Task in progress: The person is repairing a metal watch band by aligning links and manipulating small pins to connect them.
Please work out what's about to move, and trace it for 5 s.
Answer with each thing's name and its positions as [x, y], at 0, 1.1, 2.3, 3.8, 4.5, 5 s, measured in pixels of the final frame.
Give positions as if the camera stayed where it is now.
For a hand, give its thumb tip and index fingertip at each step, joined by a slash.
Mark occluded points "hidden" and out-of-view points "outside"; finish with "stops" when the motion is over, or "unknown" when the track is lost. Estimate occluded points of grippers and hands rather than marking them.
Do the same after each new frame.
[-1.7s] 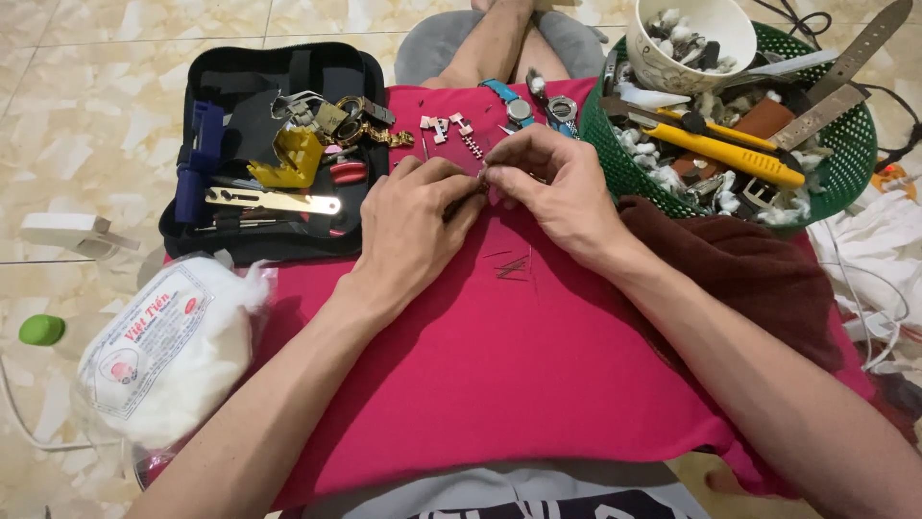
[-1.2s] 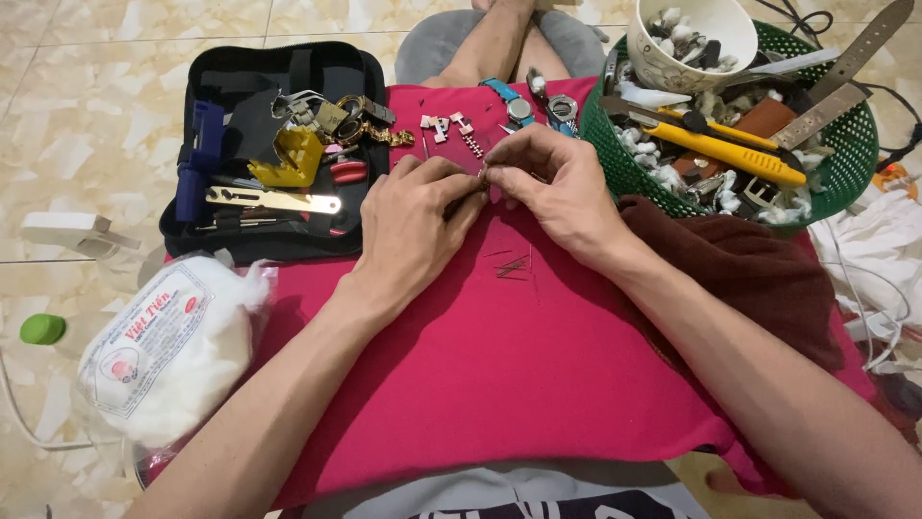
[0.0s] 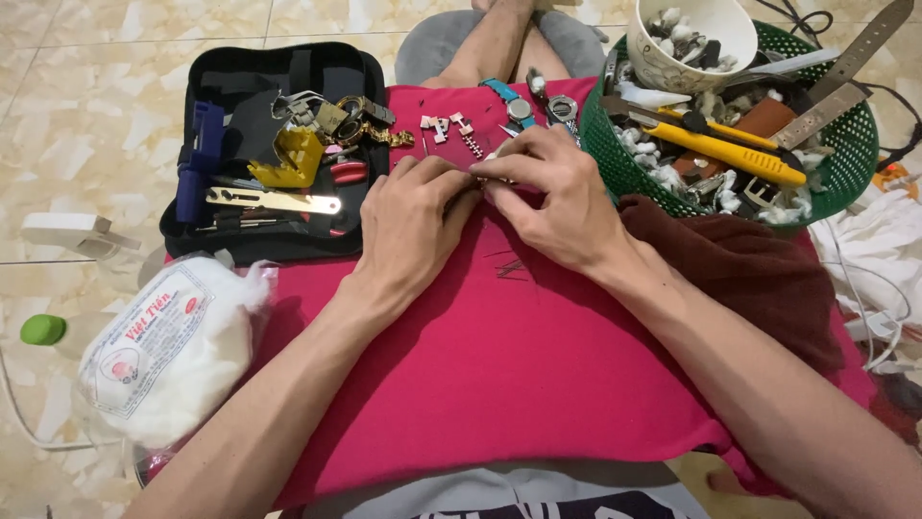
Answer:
gold metal watch band: [465, 189] [455, 187] [453, 188] [450, 180] [438, 173] [448, 184]
small watchmaker's hammer: [500, 159] [494, 165] [491, 163] [508, 141] stops
left hand: [478, 182]/[471, 183] [473, 179]/[463, 178] [467, 184]/[464, 181] [467, 180]/[460, 174] [401, 151]/[397, 128] [493, 200]/[445, 147]
right hand: [493, 179]/[477, 172] [514, 167]/[504, 170] [513, 163]/[504, 169] [530, 154]/[524, 144] [487, 210]/[472, 148] [497, 171]/[512, 141]

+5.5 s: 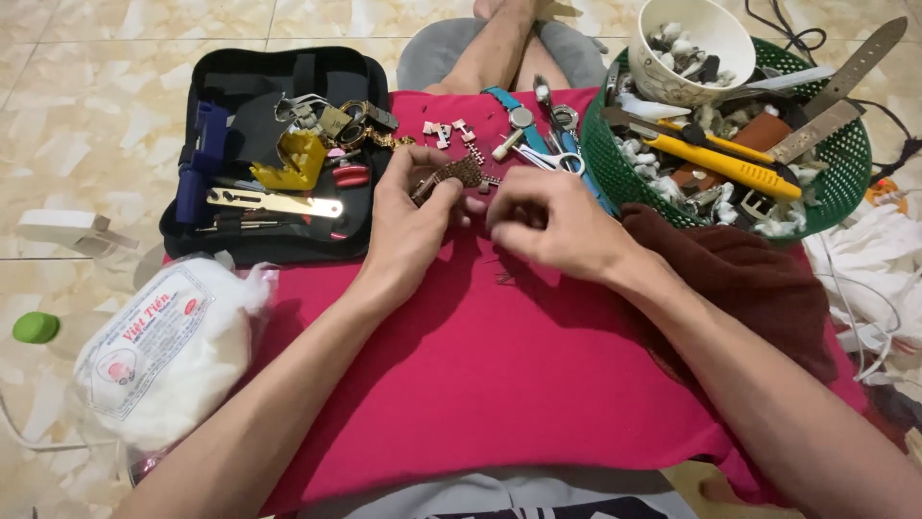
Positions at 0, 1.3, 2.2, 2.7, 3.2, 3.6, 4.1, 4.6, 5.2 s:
gold metal watch band: [448, 176] [428, 181] [443, 178] [449, 181] [455, 184] [451, 193] [447, 198] [459, 207] [461, 208]
long strip of watch links: [474, 151] hidden [479, 170] [487, 164] [487, 171] [479, 183] hidden hidden hidden
left hand: [454, 182]/[453, 163] [459, 172]/[451, 163] [471, 182]/[471, 165] [477, 189]/[478, 172] [479, 194]/[481, 173] [466, 199]/[472, 183] [472, 200]/[477, 182] [473, 209]/[483, 195] [476, 211]/[485, 197]
right hand: [499, 227]/[497, 226] [483, 202]/[468, 186] [492, 181]/[487, 161] [495, 170]/[490, 157] [490, 179]/[487, 162] [495, 191]/[484, 180] [513, 195]/[486, 186] [501, 268]/[502, 266] [515, 279]/[518, 274]

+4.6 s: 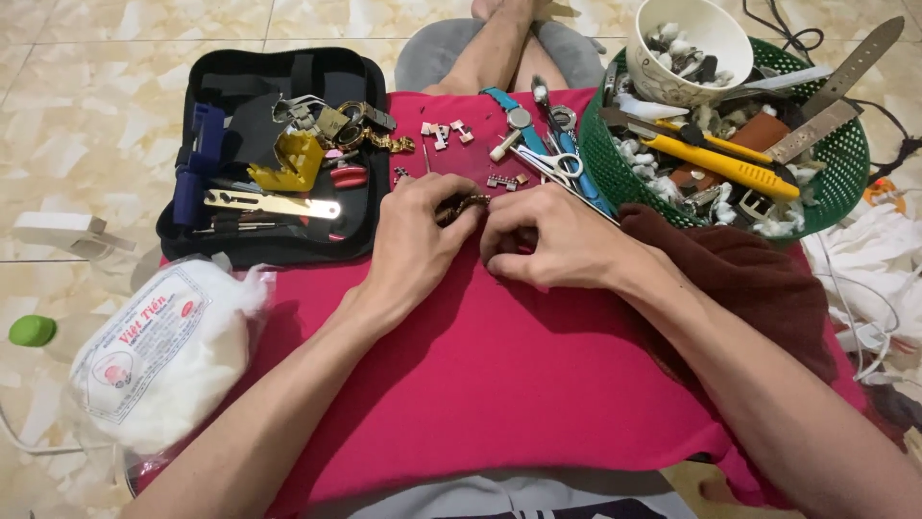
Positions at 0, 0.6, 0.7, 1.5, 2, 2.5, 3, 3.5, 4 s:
thin metal link pin: hidden hidden hidden [489, 216] [496, 185] [496, 175] [497, 190] stops
right hand: [500, 268]/[501, 267] [514, 279]/[516, 274] [516, 277]/[518, 273] [510, 221]/[503, 215] [509, 184]/[489, 176] [508, 176]/[497, 160] [509, 197]/[493, 184] [514, 180]/[489, 174] [506, 185]/[496, 173]

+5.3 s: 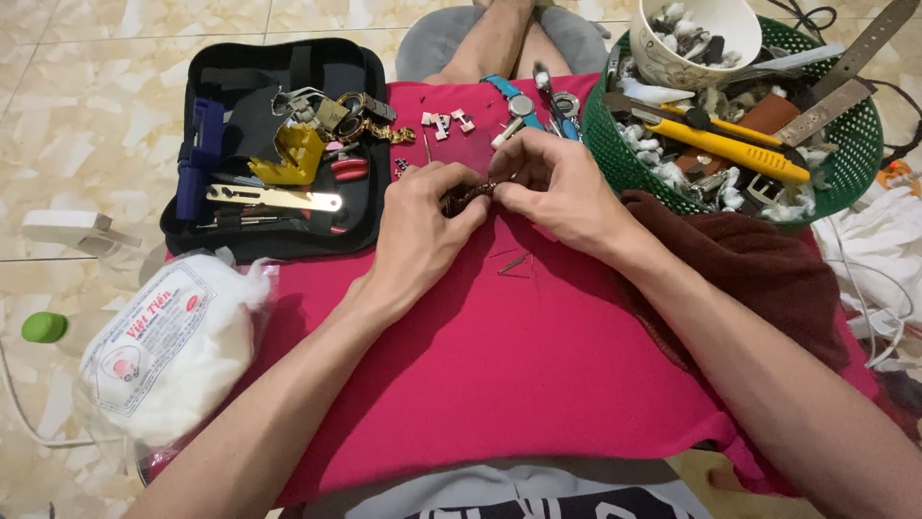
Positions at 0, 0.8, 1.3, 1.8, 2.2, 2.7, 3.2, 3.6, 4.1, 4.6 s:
small watchmaker's hammer: [510, 133] [510, 133] [510, 133] [510, 133] [510, 133] [510, 133] [510, 133] [520, 144] [504, 161] [504, 161]
right hand: [506, 194]/[491, 171] [505, 177]/[494, 168] [503, 176]/[492, 167] [499, 173]/[488, 167] [497, 172]/[488, 167] [500, 183]/[486, 171] [526, 162]/[520, 153] [536, 160]/[542, 148] [535, 169]/[532, 169] [534, 166]/[534, 165]

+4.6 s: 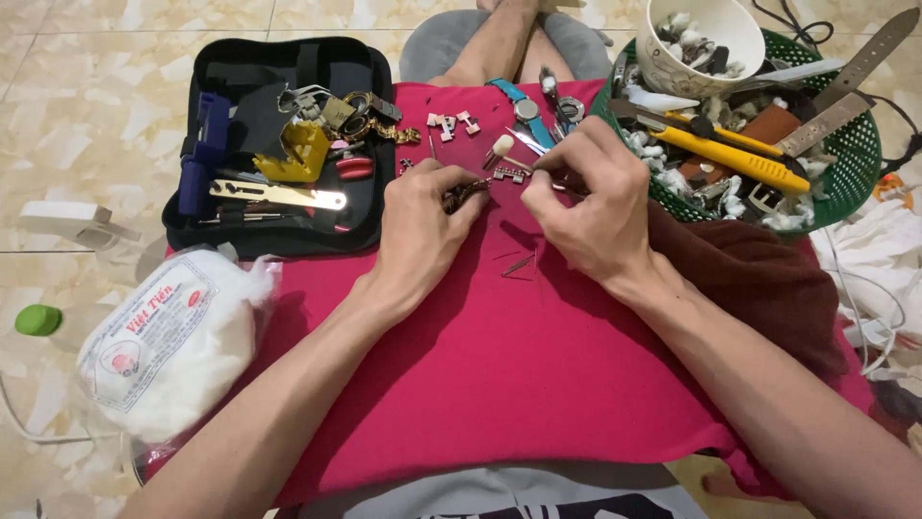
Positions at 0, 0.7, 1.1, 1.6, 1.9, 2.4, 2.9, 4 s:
gold metal watch band: [462, 193] [461, 193] [462, 193] [461, 192] [462, 192] [463, 191] [465, 171] [464, 151]
small watchmaker's hammer: [514, 163] [510, 163] [515, 164] [513, 159] [509, 173] [524, 137] [518, 150] [518, 143]
left hand: [482, 196]/[484, 185] [479, 194]/[483, 184] [480, 194]/[483, 186] [480, 195]/[483, 184] [479, 196]/[481, 184] [482, 196]/[483, 184] [458, 156]/[479, 157] [411, 144]/[418, 122]
right hand: [540, 169]/[540, 168] [535, 170]/[538, 173] [537, 170]/[543, 173] [536, 170]/[541, 173] [531, 178]/[540, 181] [542, 151]/[542, 151] [539, 166]/[529, 155] [519, 168]/[530, 127]

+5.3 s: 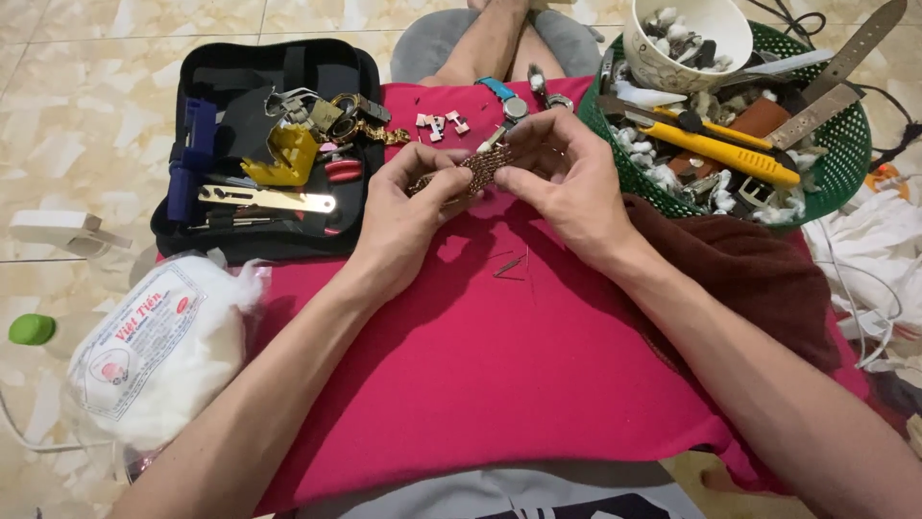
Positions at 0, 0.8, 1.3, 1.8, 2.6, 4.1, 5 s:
gold metal watch band: [477, 167] [399, 167] [376, 165] [388, 167] [441, 177] [452, 182] [458, 196]
short piece of watch links: hidden hidden [408, 178] [439, 176] [487, 172] [487, 172] hidden
slim steel pin punch: [420, 145] [420, 145] [420, 145] [449, 160] hidden hidden [470, 167]
left hand: [471, 174]/[458, 173] [429, 165]/[418, 138] [382, 182]/[365, 146] [404, 192]/[379, 145] [466, 180]/[467, 160] [486, 190]/[487, 168] [470, 201]/[478, 186]
right hand: [502, 176]/[515, 135] [478, 203]/[465, 189] [439, 219]/[418, 193] [456, 212]/[435, 205] [512, 181]/[494, 162] [500, 185]/[490, 165] [506, 255]/[503, 255]

